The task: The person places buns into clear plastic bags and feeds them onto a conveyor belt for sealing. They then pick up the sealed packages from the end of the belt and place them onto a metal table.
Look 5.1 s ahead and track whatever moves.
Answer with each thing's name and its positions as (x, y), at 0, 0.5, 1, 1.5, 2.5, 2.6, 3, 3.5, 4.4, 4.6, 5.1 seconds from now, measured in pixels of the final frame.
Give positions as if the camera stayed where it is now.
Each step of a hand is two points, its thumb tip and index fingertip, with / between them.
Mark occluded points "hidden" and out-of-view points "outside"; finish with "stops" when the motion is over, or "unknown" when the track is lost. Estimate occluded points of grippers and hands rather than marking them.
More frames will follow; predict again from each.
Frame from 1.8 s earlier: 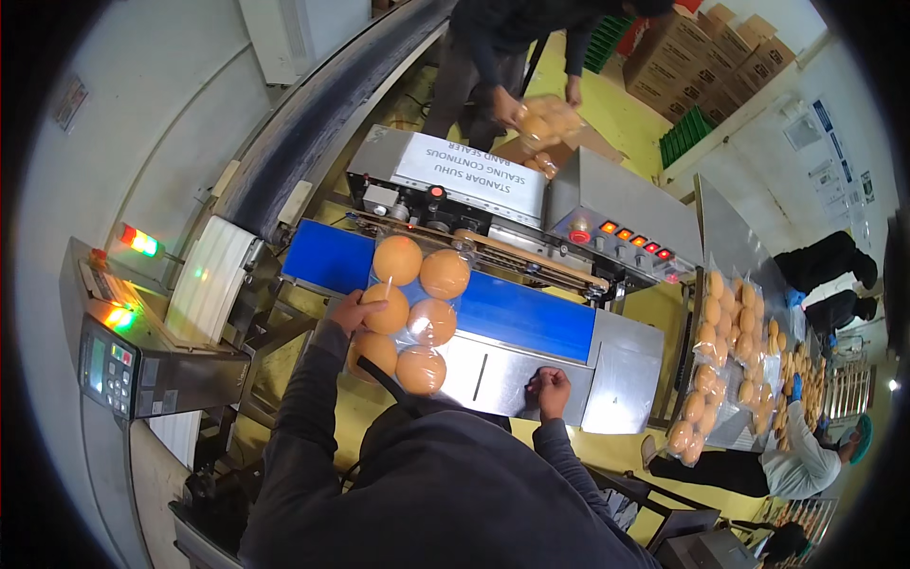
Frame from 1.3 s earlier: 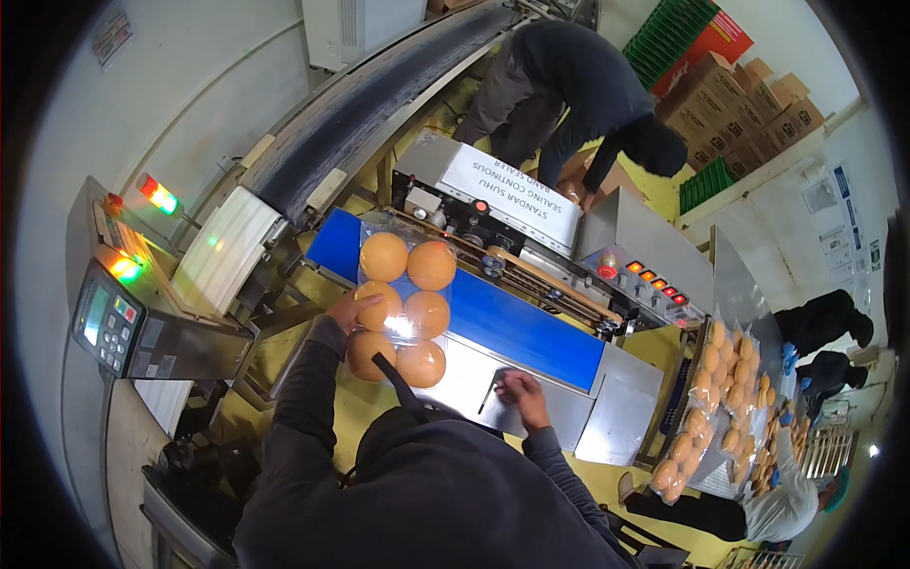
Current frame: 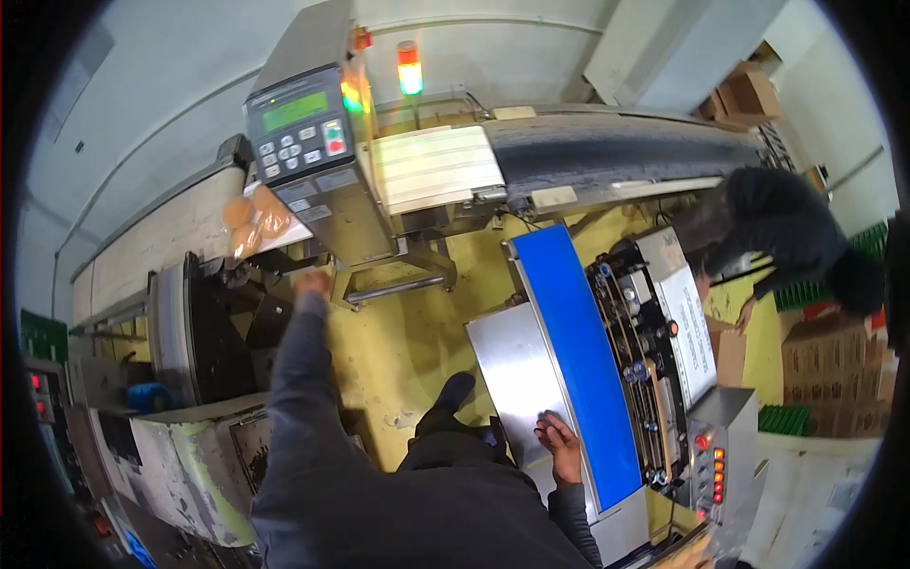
clear bag of six buns: outside outside outside outside (589, 546) (588, 546) (592, 551) (595, 540) (599, 542) (596, 540) (598, 529)
left hand: (327, 275)/(318, 276) (498, 467)/(488, 468) (598, 564)/(597, 557) outside (607, 524)/(607, 516) (605, 515)/(608, 504) (626, 504)/(616, 500) (646, 488)/(641, 488) (654, 489)/(649, 491) (648, 489)/(642, 491) (645, 478)/(639, 477)
right hand: (551, 429)/(549, 416) (624, 550)/(624, 550) outside outside (653, 522)/(650, 521) (652, 525)/(648, 524) (656, 532)/(652, 532) (656, 527)/(653, 526) (663, 536)/(660, 536) (659, 536)/(655, 535) (660, 524)/(658, 524)

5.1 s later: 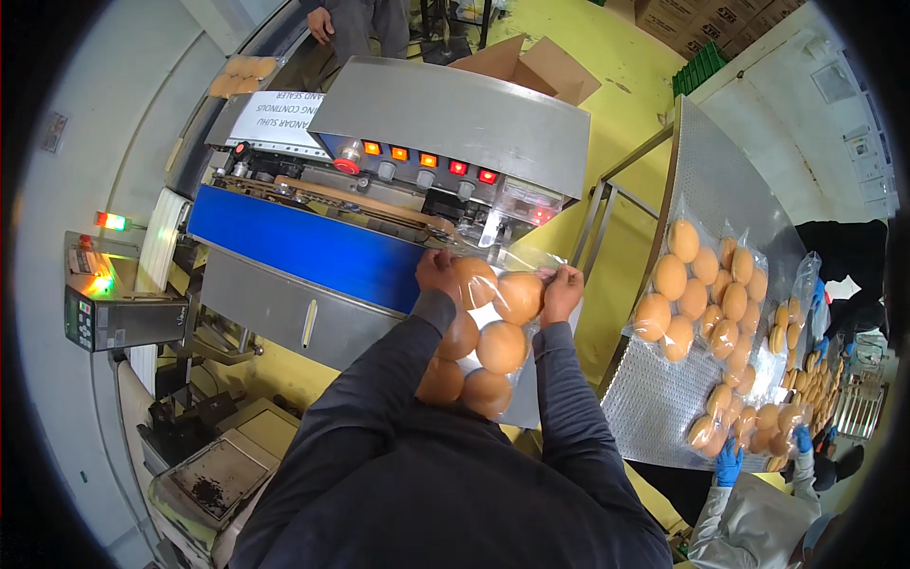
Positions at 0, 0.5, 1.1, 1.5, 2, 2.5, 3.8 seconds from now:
clear bag of six buns: (479, 336) (431, 322) (352, 298) (301, 285) (238, 267) (201, 261) (286, 181)
left hand: (447, 248)/(446, 253) (402, 230)/(400, 241) (355, 288)/(352, 276) (313, 270)/(315, 261) (272, 253)/(278, 246) (245, 247)/(254, 240) (186, 383)/(186, 387)
right hand: (563, 265)/(562, 267) (523, 249)/(521, 253) (409, 306)/(433, 302) (367, 311)/(375, 308) (380, 328)/(380, 329) (383, 324)/(382, 327) (323, 271)/(325, 272)

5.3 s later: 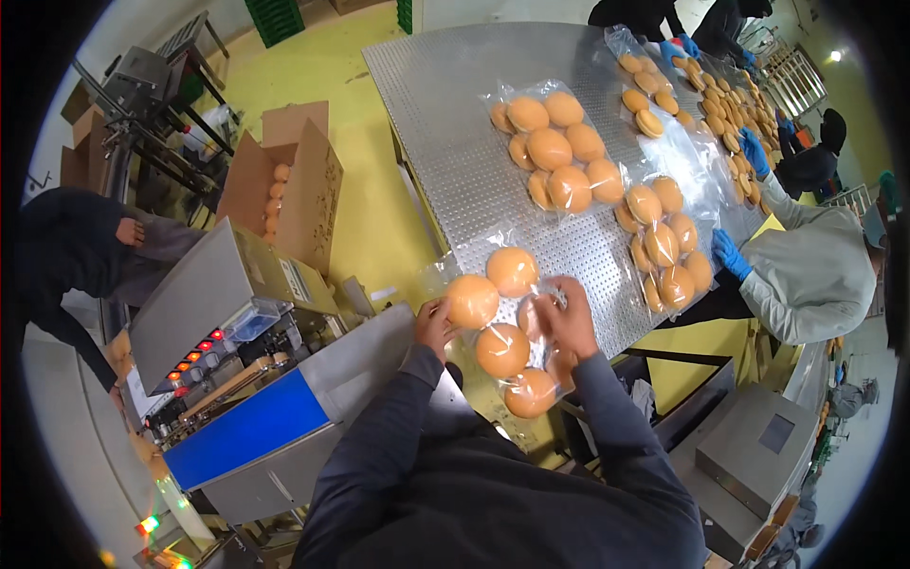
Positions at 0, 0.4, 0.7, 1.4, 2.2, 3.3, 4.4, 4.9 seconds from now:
clear bag of six buns: (512, 329) (506, 342) (406, 402) (363, 402) (381, 387) (336, 413) (253, 458) (231, 467)
left hand: (445, 301)/(447, 301) (442, 312)/(439, 316) (349, 377)/(351, 380) (304, 354)/(307, 360) (318, 332)/(325, 333) (279, 377)/(285, 381) (252, 447)/(253, 439) (228, 456)/(232, 452)
right hand: (536, 308)/(542, 288) (503, 245)/(509, 248) (411, 297)/(413, 293) (380, 296)/(379, 297) (402, 277)/(401, 279) (344, 310)/(344, 313) (302, 437)/(307, 429) (324, 430)/(326, 433)

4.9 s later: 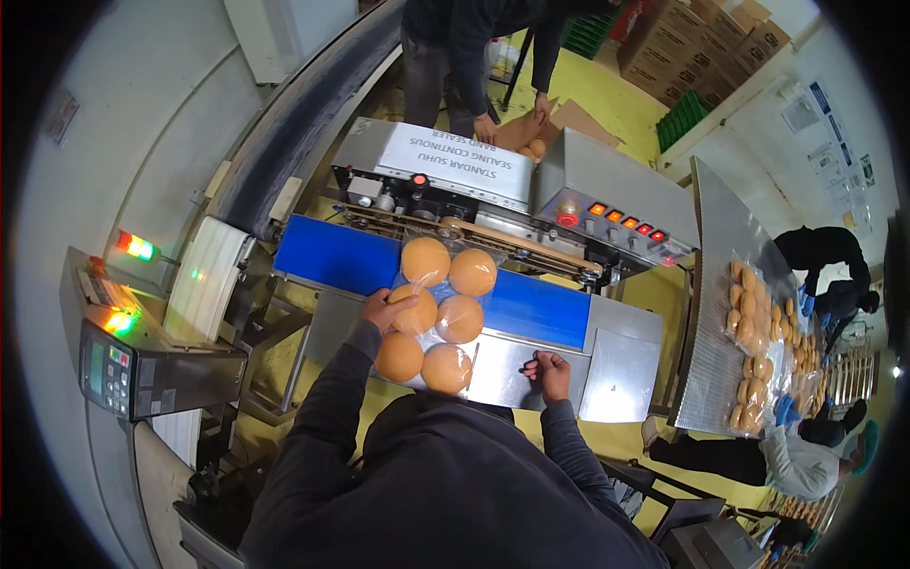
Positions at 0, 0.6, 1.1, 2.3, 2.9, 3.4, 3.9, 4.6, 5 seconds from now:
clear bag of six buns: (438, 313) (385, 303) (357, 327) hidden hidden hidden hidden (311, 100) (311, 100)
clear bag of six buns: (751, 309) (751, 309) (751, 309) (751, 309) (751, 309) (736, 305) (713, 343) (698, 361) (603, 371)
clear bag of six buns: (738, 301) (738, 301) (738, 301) (738, 301) (738, 301) (738, 301) (697, 344) (693, 379) (693, 379)
left hand: (415, 299)/(404, 297) (357, 290)/(355, 282) (341, 341)/(337, 324) (433, 373)/(435, 368) (525, 418)/(518, 415) (592, 400)/(583, 398) (697, 323)/(689, 315) (679, 337)/(677, 341) (582, 302)/(580, 304)
right hand: (541, 353)/(536, 356) (526, 351)/(520, 352) (411, 348)/(404, 317) (515, 349)/(516, 345) (741, 341)/(744, 342) (746, 295)/(757, 290) (725, 342)/(738, 324) (709, 306)/(708, 305) (639, 304)/(640, 301)

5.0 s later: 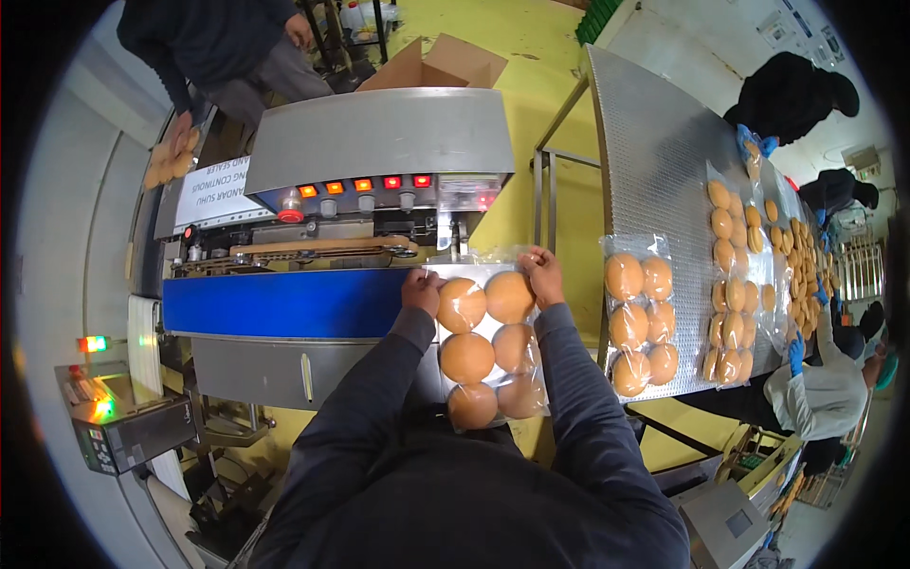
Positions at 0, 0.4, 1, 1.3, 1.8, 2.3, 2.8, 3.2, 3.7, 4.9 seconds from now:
clear bag of six buns: (491, 349) (488, 340) (494, 336) (497, 335) (490, 335) (448, 335) (397, 334) (351, 335) (307, 332) (238, 338)
left hand: (436, 274)/(435, 277) (433, 264)/(429, 267) (446, 248)/(450, 254) (448, 248)/(452, 253) (432, 266)/(430, 270) (381, 266)/(384, 271) (345, 275)/(341, 282) (335, 332)/(332, 320) (288, 327)/(286, 321) (228, 348)/(229, 332)
right hand: (524, 255)/(527, 251) (528, 248)/(525, 249) (550, 245)/(546, 248) (549, 244)/(545, 246) (542, 245)/(540, 248) (498, 239)/(497, 242) (448, 247)/(454, 244) (390, 318)/(409, 308) (398, 349)/(402, 354) (334, 339)/(336, 340)

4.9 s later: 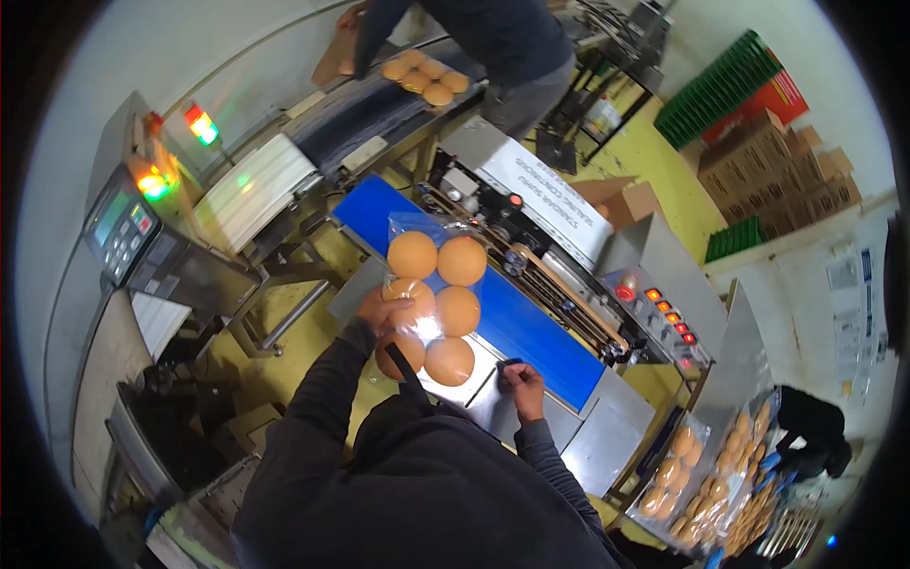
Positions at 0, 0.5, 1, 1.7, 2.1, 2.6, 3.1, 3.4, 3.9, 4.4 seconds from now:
clear bag of six buns: (431, 306) (240, 376) (787, 427) (787, 427) (787, 427) (787, 427) (787, 427) (787, 427) hidden hidden
clear bag of six buns: (671, 472) (671, 472) (671, 472) (671, 472) (656, 471) (631, 475) (580, 444) (587, 432) stops
left hand: (411, 304)/(412, 287) (222, 379)/(213, 374) (208, 367)/(201, 366) (474, 424)/(469, 429) (643, 427)/(636, 422) (643, 426)/(640, 426) (592, 373)/(587, 373) (596, 361)/(590, 365) (608, 358)/(601, 362) (600, 360)/(597, 359)
right hand: (508, 369)/(510, 371) (491, 332)/(492, 333) (518, 334)/(520, 336) (674, 456)/(676, 456) (680, 457)/(692, 453) (677, 437)/(676, 437) (631, 400)/(634, 398) (643, 390)/(641, 390) (648, 401)/(645, 401) (650, 397)/(647, 396)

